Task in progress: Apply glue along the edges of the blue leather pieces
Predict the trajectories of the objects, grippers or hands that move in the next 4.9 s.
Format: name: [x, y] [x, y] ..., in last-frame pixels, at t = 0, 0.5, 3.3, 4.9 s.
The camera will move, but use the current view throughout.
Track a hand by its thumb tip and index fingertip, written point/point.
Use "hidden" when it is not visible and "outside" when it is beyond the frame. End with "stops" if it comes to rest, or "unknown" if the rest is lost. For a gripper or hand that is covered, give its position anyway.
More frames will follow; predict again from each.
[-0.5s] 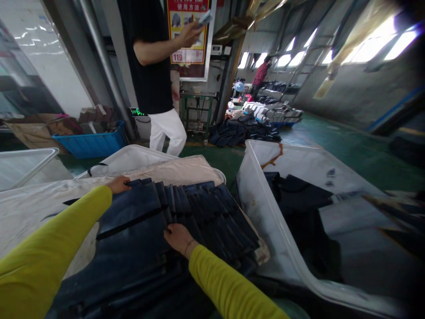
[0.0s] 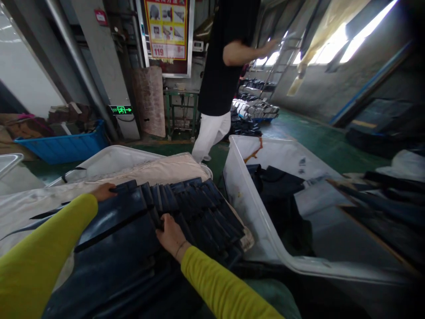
blue leather piece: [116, 230] [114, 231] [121, 203] [121, 203]
blue leather piece: hidden hidden [321, 115] [87, 147]
left hand: [117, 194]/[116, 190] [117, 191]/[116, 188] [159, 209]/[158, 193] outside
right hand: [159, 231]/[161, 221] [159, 232]/[158, 231] [361, 71]/[375, 45] [136, 156]/[137, 158]

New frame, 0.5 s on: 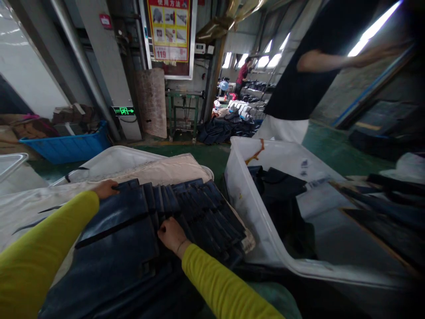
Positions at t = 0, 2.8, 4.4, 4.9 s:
blue leather piece: [116, 230] [123, 203] [123, 203] hidden
blue leather piece: hidden [322, 117] [92, 148] [89, 248]
left hand: [119, 191]/[118, 188] [160, 209]/[159, 193] outside/[2, 104] unknown
right hand: [160, 232]/[160, 232] [361, 75]/[375, 49] [140, 157]/[140, 159] [143, 232]/[132, 231]

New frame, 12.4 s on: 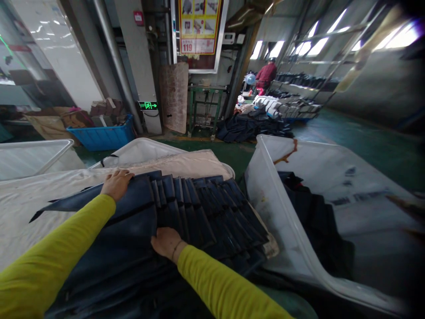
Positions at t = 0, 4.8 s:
left hand: [130, 180]/[136, 174] [63, 267]/[75, 237]
right hand: [153, 235]/[156, 238] [138, 248]/[132, 242]

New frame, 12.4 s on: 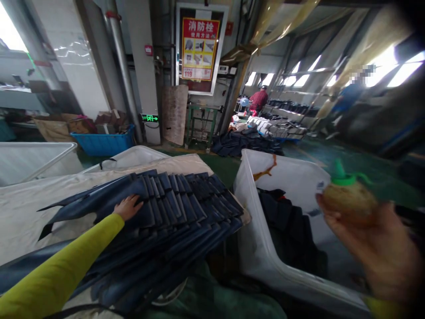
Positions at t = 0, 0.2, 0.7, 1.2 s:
glue bottle with green nozzle: hidden [271, 177] [179, 169] [153, 167]

